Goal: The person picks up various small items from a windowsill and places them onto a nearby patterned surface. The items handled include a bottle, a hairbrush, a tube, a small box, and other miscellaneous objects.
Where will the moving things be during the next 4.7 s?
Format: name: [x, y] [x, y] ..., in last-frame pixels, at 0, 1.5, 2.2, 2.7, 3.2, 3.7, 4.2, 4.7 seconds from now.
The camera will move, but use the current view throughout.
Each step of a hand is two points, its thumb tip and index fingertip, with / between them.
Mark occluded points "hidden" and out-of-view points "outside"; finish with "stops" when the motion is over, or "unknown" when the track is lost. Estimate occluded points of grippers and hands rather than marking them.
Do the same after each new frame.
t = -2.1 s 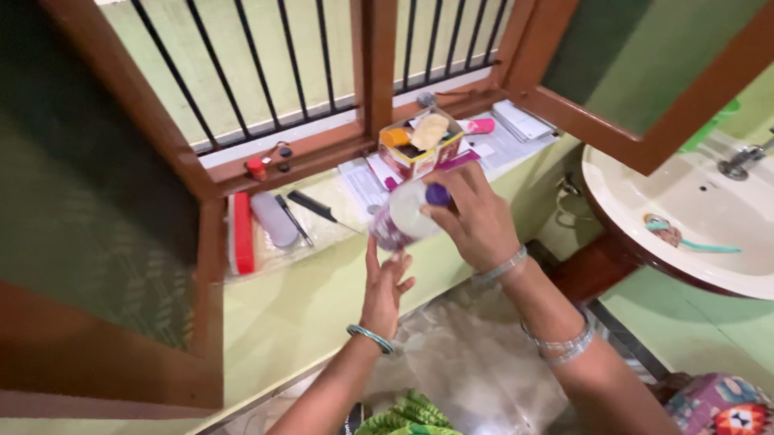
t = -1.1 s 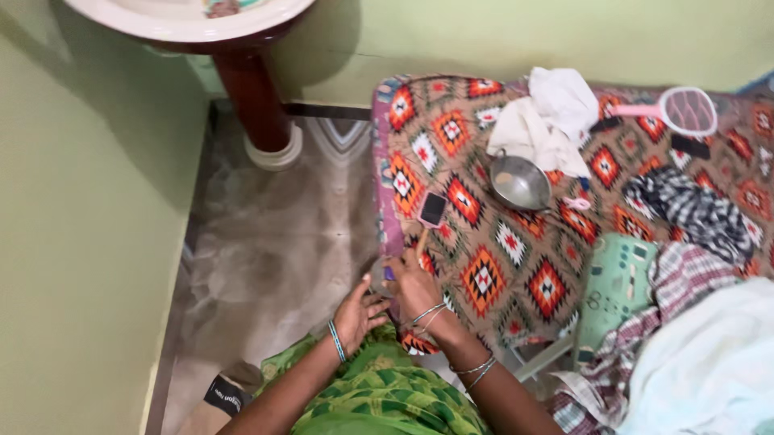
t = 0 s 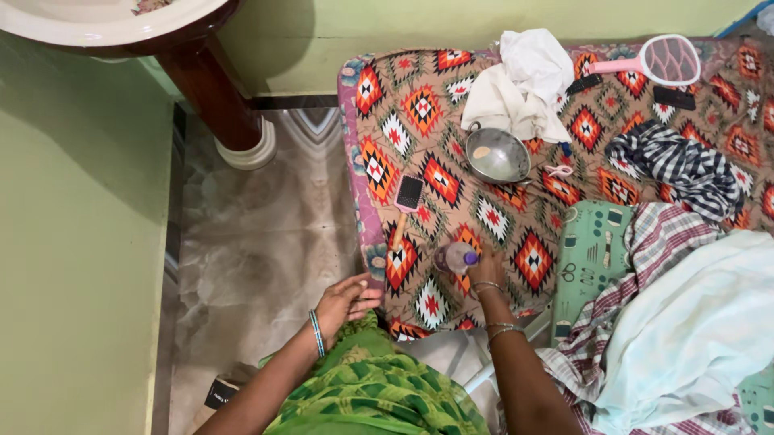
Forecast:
clear bottle with purple cap: [457, 257] [343, 276] [345, 247] [352, 237] [356, 226] stops
left hand: [360, 285]/[369, 275] [345, 315]/[339, 301] [325, 286]/[311, 272] [315, 285]/[303, 275] [308, 324]/[297, 311] [195, 379]/[172, 351] outside outside
right hand: [473, 267]/[481, 245] [335, 285]/[340, 274] [336, 246]/[342, 234] [340, 230]/[342, 215] [311, 314]/[309, 304] [162, 374]/[140, 373] outside outside

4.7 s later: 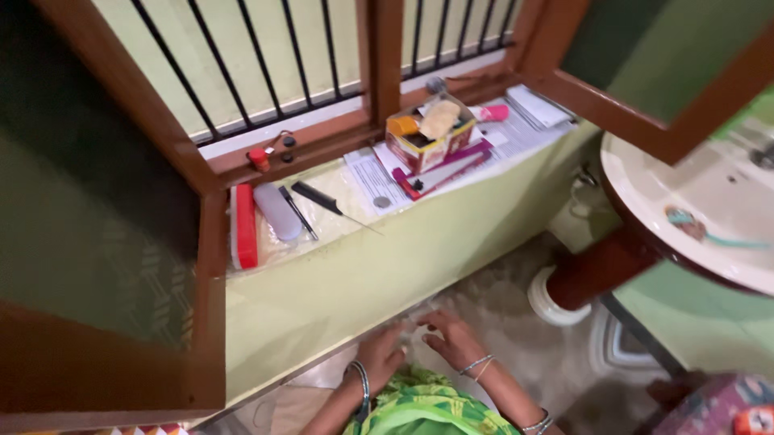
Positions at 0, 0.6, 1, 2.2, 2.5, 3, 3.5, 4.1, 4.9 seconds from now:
black tail comb: [322, 201] [322, 201] [333, 201] [595, 377] outside outside outside stops
left hand: [402, 350]/[403, 322] [371, 251]/[366, 238] [369, 239]/[376, 236] [548, 434]/outside outside outside outside [499, 402]/[496, 355] [323, 277]/[293, 248]
right hand: [426, 340]/[420, 323] [382, 228]/[375, 237] [393, 243]/[387, 249] outside outside outside outside [496, 369]/[491, 355] [321, 246]/[328, 234]

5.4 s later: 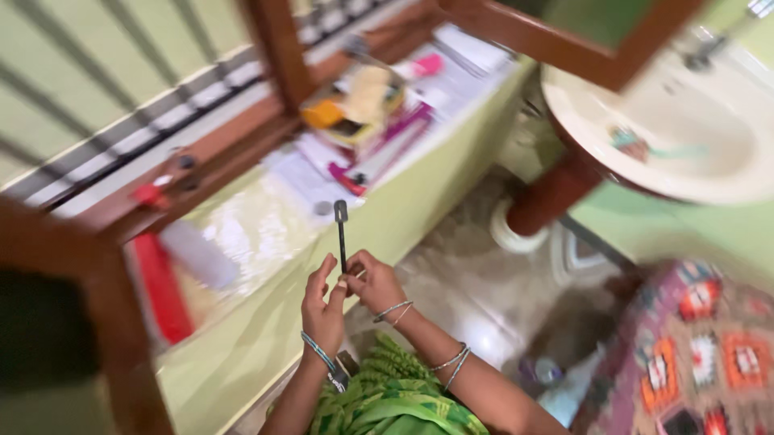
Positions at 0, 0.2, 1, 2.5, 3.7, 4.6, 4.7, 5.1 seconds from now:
black pen-like stick: [342, 239] [432, 279] outside hidden hidden hidden hidden outside
translucent white oblong case: [200, 254] [200, 254] [200, 254] [200, 254] [221, 235] [566, 395] [578, 416] outside
left hand: [342, 284]/[329, 256] [421, 313]/[420, 287] [569, 431]/[584, 412] [454, 391]/[454, 363] [241, 306]/[223, 283] [560, 407]/[555, 391] [570, 429]/[566, 411] outside
right hand: [343, 278]/[348, 272] [415, 314]/[417, 303] outside [461, 364]/[455, 356] [240, 263]/[242, 219] [583, 430]/[591, 412] outside outside

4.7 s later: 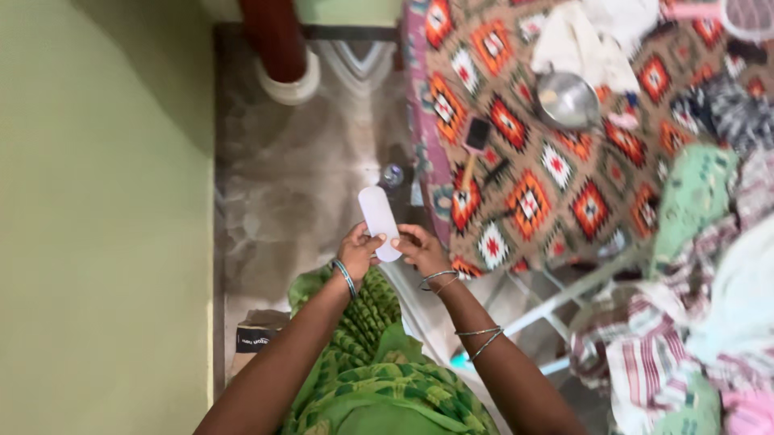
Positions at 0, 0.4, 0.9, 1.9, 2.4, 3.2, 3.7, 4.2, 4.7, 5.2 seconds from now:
translucent white oblong case: [380, 224] [438, 258] [492, 238] [512, 202] stops
red oblong case with pale lid: outside outside outside outside outside outside outside [239, 216] [388, 214] [440, 227]
left hand: [382, 237]/[377, 224] [422, 259]/[420, 250] [427, 224]/[424, 218] [339, 280]/[340, 271] [234, 305]/[227, 294] outside outside [228, 275]/[212, 257] [368, 248]/[359, 232] [427, 247]/[429, 232]
right hand: [396, 243]/[398, 230] [444, 269]/[442, 274] [494, 238]/[496, 241] [410, 255]/[402, 247] [278, 245]/[272, 241] outside outside [233, 239]/[231, 211] [394, 228]/[398, 209] [448, 241]/[450, 231]

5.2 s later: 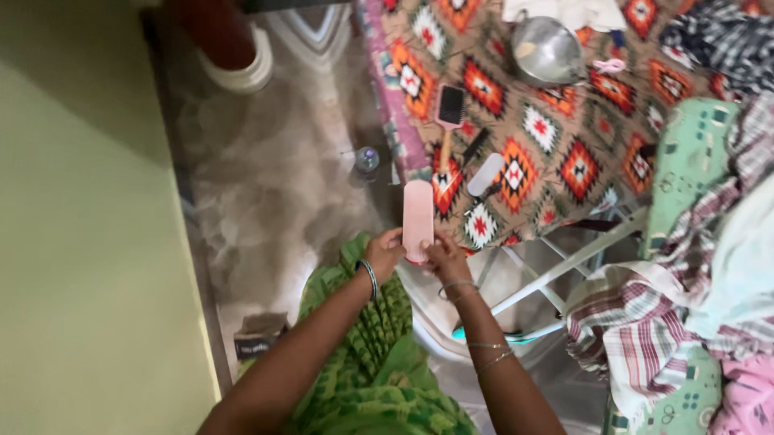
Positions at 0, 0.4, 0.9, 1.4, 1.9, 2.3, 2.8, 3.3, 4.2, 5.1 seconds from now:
red oblong case with pale lid: [418, 221] [467, 223] [484, 153] stops
small red container: outside outside outside outside outside outside outside outside outside [342, 235]
left hand: [405, 250]/[406, 231] [451, 254]/[452, 237] [403, 254]/[401, 240] [366, 294]/[359, 278] [231, 332]/[221, 309] [142, 408]/[130, 389] outside outside outside [341, 236]/[345, 232]
right hand: [424, 244]/[427, 230] [472, 231]/[469, 233] [461, 237]/[454, 233] [393, 263]/[389, 253] [235, 317]/[226, 303] [164, 359]/[158, 345] outside outside outside [341, 258]/[338, 227]

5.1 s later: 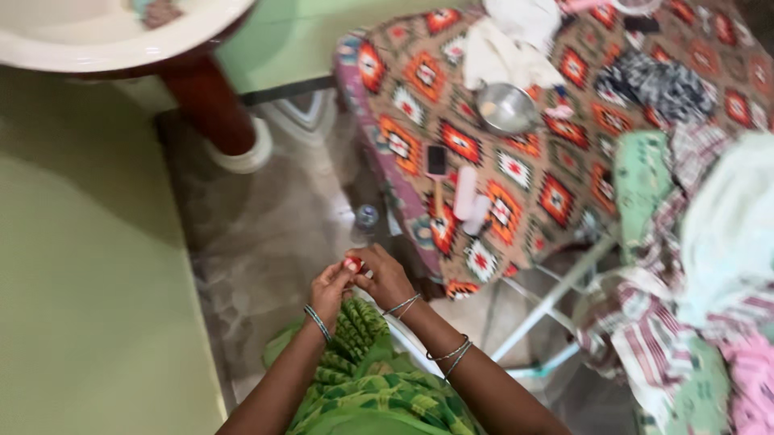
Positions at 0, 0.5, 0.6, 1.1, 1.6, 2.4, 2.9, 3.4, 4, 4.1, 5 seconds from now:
small red container: [352, 263] [430, 271] [442, 265] [462, 235] [475, 235] hidden hidden hidden hidden hidden hidden
left hand: [351, 266]/[353, 264] [416, 276]/[408, 271] [421, 279]/[412, 270] [432, 272]/[424, 258] [399, 304]/[393, 290] [291, 335]/[266, 306] outside outside outside outside outside
right hand: [355, 279]/[350, 253] [426, 278]/[431, 263] [435, 271]/[441, 257] [456, 235]/[462, 228] [446, 293]/[449, 279] [294, 305]/[281, 293] [90, 409]/[66, 401] outside outside outside outside

